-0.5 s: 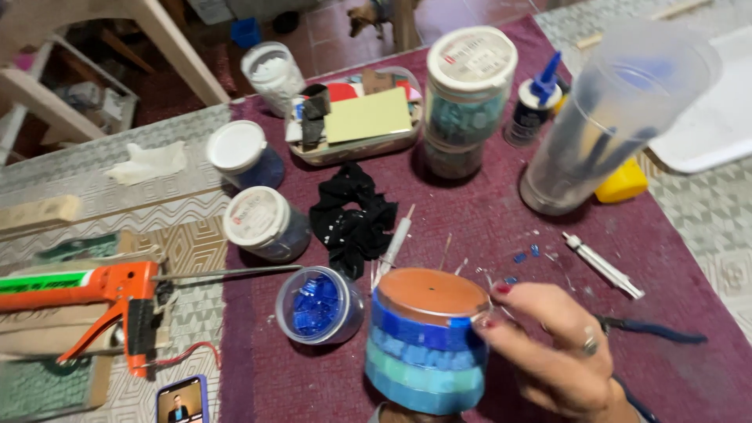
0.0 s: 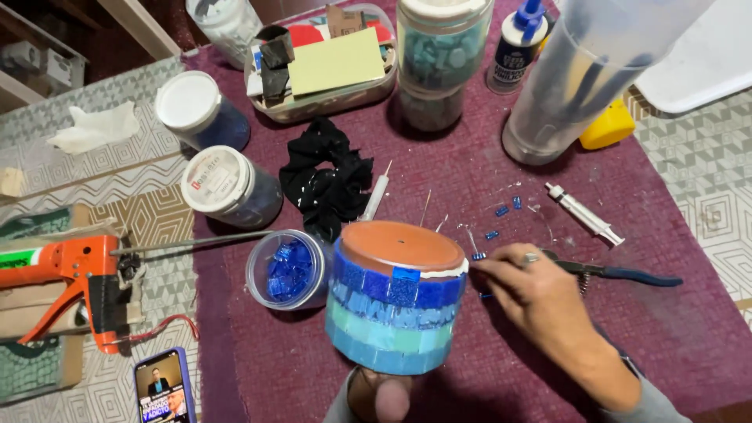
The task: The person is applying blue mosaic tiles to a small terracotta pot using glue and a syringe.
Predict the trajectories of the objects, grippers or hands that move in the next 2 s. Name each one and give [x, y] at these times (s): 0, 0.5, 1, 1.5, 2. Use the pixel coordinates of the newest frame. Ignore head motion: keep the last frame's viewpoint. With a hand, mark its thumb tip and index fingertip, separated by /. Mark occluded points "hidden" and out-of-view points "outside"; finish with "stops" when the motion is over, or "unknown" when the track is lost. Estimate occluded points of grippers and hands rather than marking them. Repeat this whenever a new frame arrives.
terracotta pot with blue mosaic tiles: hidden [413, 300] [395, 281] hidden hidden
right hand: [493, 286]/[482, 265] [518, 286]/[508, 261] [525, 304]/[508, 284] [492, 319]/[475, 300] [494, 319]/[486, 294]

